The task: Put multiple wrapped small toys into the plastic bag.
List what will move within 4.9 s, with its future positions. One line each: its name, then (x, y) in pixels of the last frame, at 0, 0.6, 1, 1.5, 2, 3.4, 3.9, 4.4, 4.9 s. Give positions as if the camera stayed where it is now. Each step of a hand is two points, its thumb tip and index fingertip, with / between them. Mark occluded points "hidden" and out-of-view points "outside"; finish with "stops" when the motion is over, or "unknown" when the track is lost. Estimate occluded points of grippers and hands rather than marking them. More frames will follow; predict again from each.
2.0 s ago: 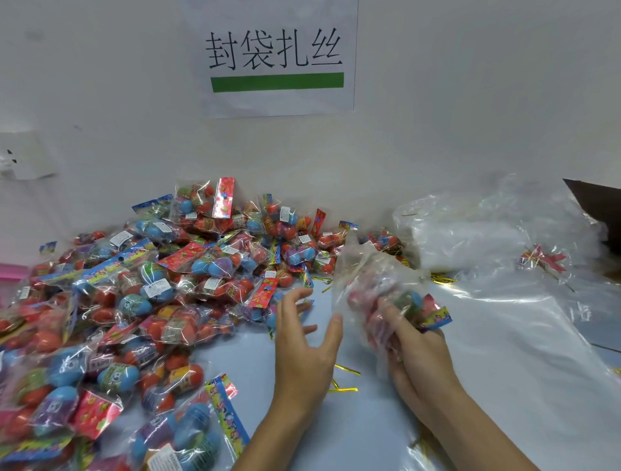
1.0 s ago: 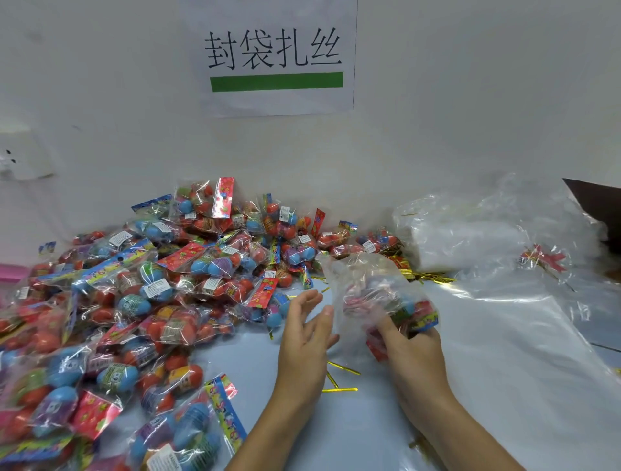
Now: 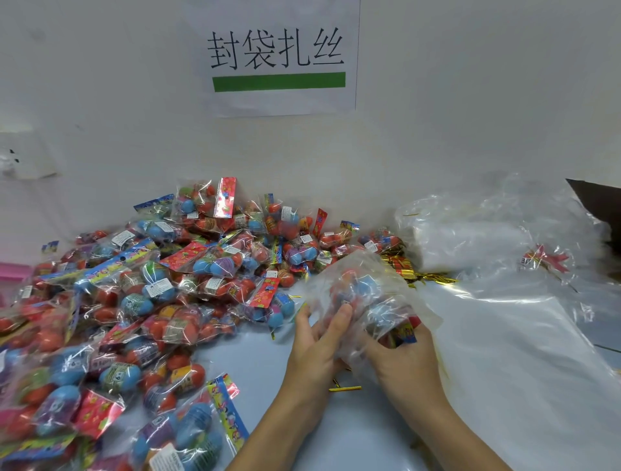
clear plastic bag: (364, 301) (394, 306) (380, 306) (386, 310) (371, 325) (352, 306) (350, 305) (346, 302) (340, 298)
bunch of wrapped toy egg packets: (374, 306) (391, 306) (381, 304) (383, 307) (355, 335) (343, 302) (343, 311) (355, 316) (349, 315)
left hand: (353, 310)/(334, 297) (379, 325)/(375, 341) (354, 309)/(365, 308) (351, 308)/(377, 310) (336, 298)/(352, 296) (316, 281)/(327, 278) (308, 279)/(322, 288) (315, 293)/(316, 286) (285, 283)/(296, 283)
right hand: (346, 327)/(358, 301) (364, 335)/(377, 320) (356, 324)/(363, 304) (360, 324)/(369, 315) (353, 349)/(352, 339) (364, 252)/(369, 257) (366, 259)/(368, 260) (390, 262)/(382, 261) (395, 254)/(430, 273)

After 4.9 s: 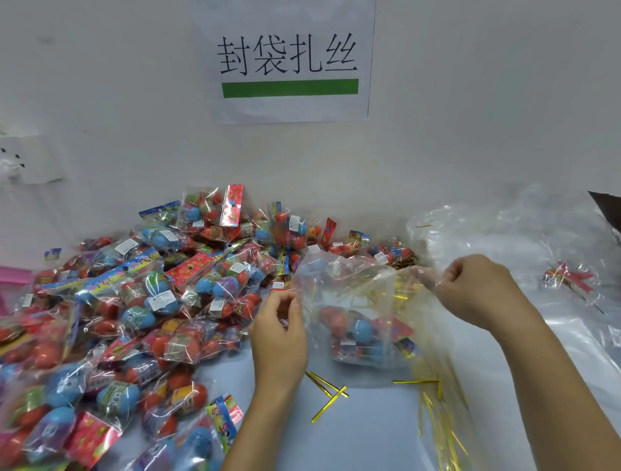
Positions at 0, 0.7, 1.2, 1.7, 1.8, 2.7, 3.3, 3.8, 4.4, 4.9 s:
clear plastic bag: (351, 316) (357, 319) (349, 320) (346, 319) (344, 316) (339, 318) (329, 308) (340, 296) (344, 298) (350, 318)
bunch of wrapped toy egg packets: (361, 335) (359, 339) (349, 337) (344, 331) (344, 328) (336, 330) (331, 328) (342, 322) (346, 324) (352, 335)
left hand: (293, 299)/(305, 299) (323, 297)/(305, 270) (304, 293)/(300, 284) (307, 295)/(305, 289) (302, 295)/(304, 290) (285, 288)/(292, 294) (276, 286)/(282, 294) (272, 291)/(276, 301) (260, 281)/(263, 293) (314, 310)/(300, 296)
right hand: (410, 270)/(448, 292) (395, 328)/(367, 341) (396, 318)/(386, 325) (370, 326)/(358, 326) (353, 316)/(352, 305) (398, 245)/(373, 300) (399, 277)/(395, 288) (421, 241)/(419, 251) (434, 247)/(430, 252) (430, 244)/(416, 276)

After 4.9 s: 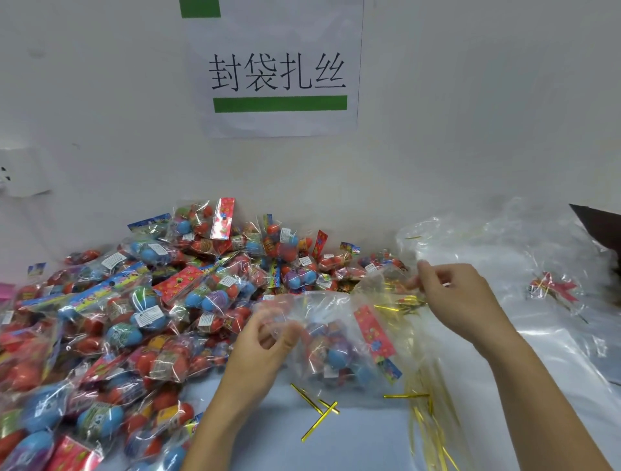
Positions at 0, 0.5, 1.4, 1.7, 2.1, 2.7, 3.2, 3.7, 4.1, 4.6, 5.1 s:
clear plastic bag: (340, 332) (330, 338) (337, 331) (347, 324) (346, 325) (365, 340) (387, 335) (402, 322) (388, 285) (393, 297) (383, 285)
bunch of wrapped toy egg packets: (342, 350) (340, 350) (350, 343) (361, 338) (359, 339) (363, 347) (380, 342) (378, 351) (375, 320) (388, 324) (378, 324)
left hand: (303, 325)/(290, 310) (302, 374)/(312, 333) (285, 347)/(298, 344) (300, 348)/(306, 354) (294, 353)/(293, 357) (307, 376)/(302, 348) (311, 376)/(310, 348) (349, 357)/(332, 329) (315, 298)/(318, 303) (323, 304)/(323, 304) (347, 274)/(348, 276)
right hand: (418, 257)/(405, 288) (365, 284)/(368, 304) (409, 259)/(394, 270) (403, 242)/(391, 251) (432, 236)/(419, 244) (438, 329)/(449, 338) (446, 298)/(441, 302) (435, 257)/(424, 258) (459, 244)/(444, 234) (453, 241)/(438, 223) (419, 236)/(406, 217)

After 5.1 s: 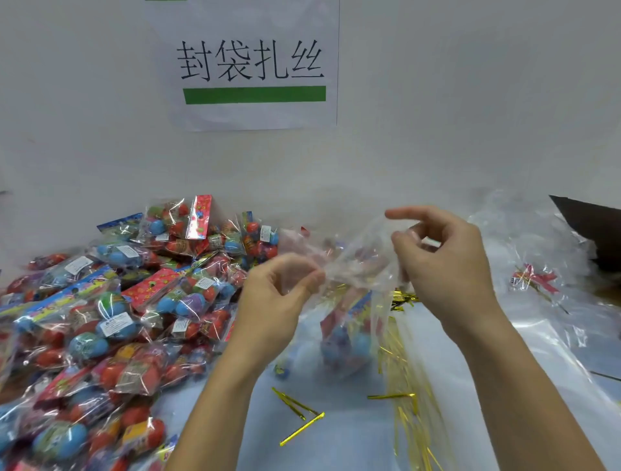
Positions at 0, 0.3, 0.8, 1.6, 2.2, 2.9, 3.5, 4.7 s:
clear plastic bag: (349, 291) (332, 291) (308, 285) (370, 326) (397, 363) stops
bunch of wrapped toy egg packets: (349, 332) (326, 329) (292, 328) (359, 338) (383, 347) stops
toy egg packet with red header: (217, 326) (217, 326) (217, 326) (217, 326) (219, 319) (248, 281) (362, 274) (347, 311)
blue toy egg packet with blue header: (284, 357) (284, 357) (284, 357) (284, 357) (284, 357) (284, 357) (284, 357) (271, 283)
left hand: (326, 273)/(327, 275) (315, 248)/(310, 250) (288, 231)/(286, 244) (343, 270)/(354, 270) (246, 349)/(272, 314) (230, 283)/(250, 266) (347, 311)/(364, 294) (284, 288)/(280, 293)
right hand: (400, 231)/(386, 212) (413, 225)/(400, 209) (389, 227)/(383, 220) (389, 286)/(385, 273) (436, 261)/(522, 237) (312, 278)/(311, 307) (358, 285)/(342, 294) (367, 290)/(374, 304)

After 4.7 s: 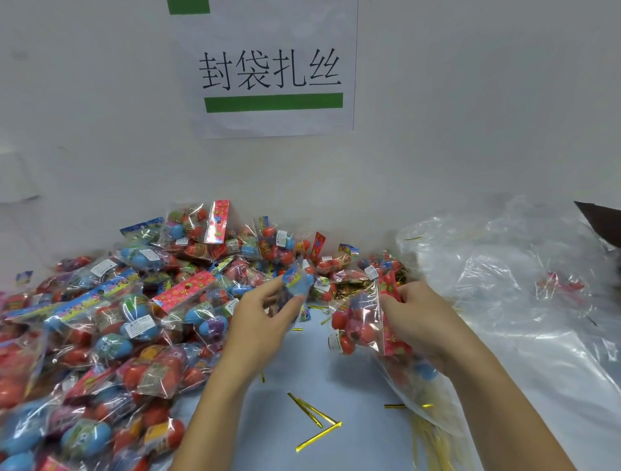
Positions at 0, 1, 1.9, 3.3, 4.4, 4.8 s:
clear plastic bag: (419, 384) (419, 384) (419, 384) (419, 384) (396, 341) (388, 340)
bunch of wrapped toy egg packets: (409, 365) (409, 365) (409, 365) (409, 365) (367, 314) (361, 316)
toy egg packet with red header: (367, 319) (367, 313) (366, 293) (465, 288) (481, 279) (486, 273)
blue toy egg packet with blue header: (291, 288) (347, 292) (339, 293) (452, 251) (467, 241) (472, 235)
left hand: (301, 293)/(297, 299) (353, 311)/(366, 287) (334, 283)/(339, 287) (388, 318)/(373, 290) (407, 323)/(389, 286) (347, 312)/(352, 299)
right hand: (384, 297)/(392, 311) (352, 270)/(348, 294) (361, 264)/(348, 275) (444, 243)/(439, 251) (468, 229)/(460, 236) (477, 226)/(455, 230)

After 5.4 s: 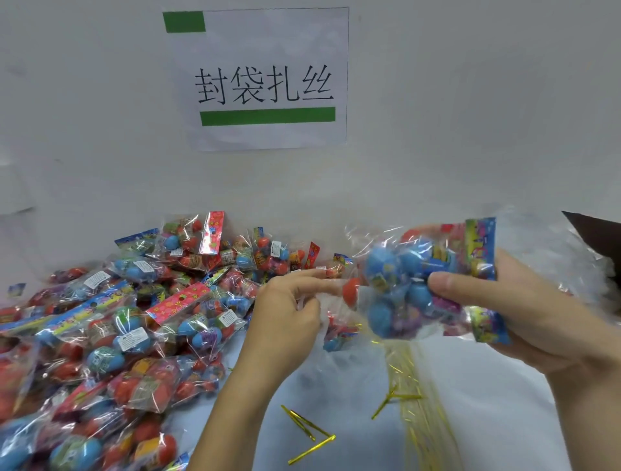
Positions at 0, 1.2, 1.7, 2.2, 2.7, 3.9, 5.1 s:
clear plastic bag: (342, 345) (355, 339) (341, 309) (345, 319) (345, 324) (353, 335) (347, 344)
toy egg packet with red header: (408, 284) (379, 285) (402, 304) (384, 303) (380, 299) (368, 306) (374, 340)
blue toy egg packet with blue header: (419, 284) (363, 293) (382, 282) (365, 297) (361, 306) (352, 314) (353, 325)
left hand: (307, 299)/(351, 287) (333, 287)/(343, 284) (329, 331)/(308, 288) (345, 316)/(321, 303) (315, 289)/(321, 304) (347, 306)/(321, 302) (316, 354)/(323, 348)
right hand: (433, 292)/(400, 251) (337, 302)/(363, 287) (370, 273)/(384, 273) (350, 296)/(376, 283) (348, 301)/(376, 283) (340, 318)/(353, 308) (350, 320)/(345, 321)

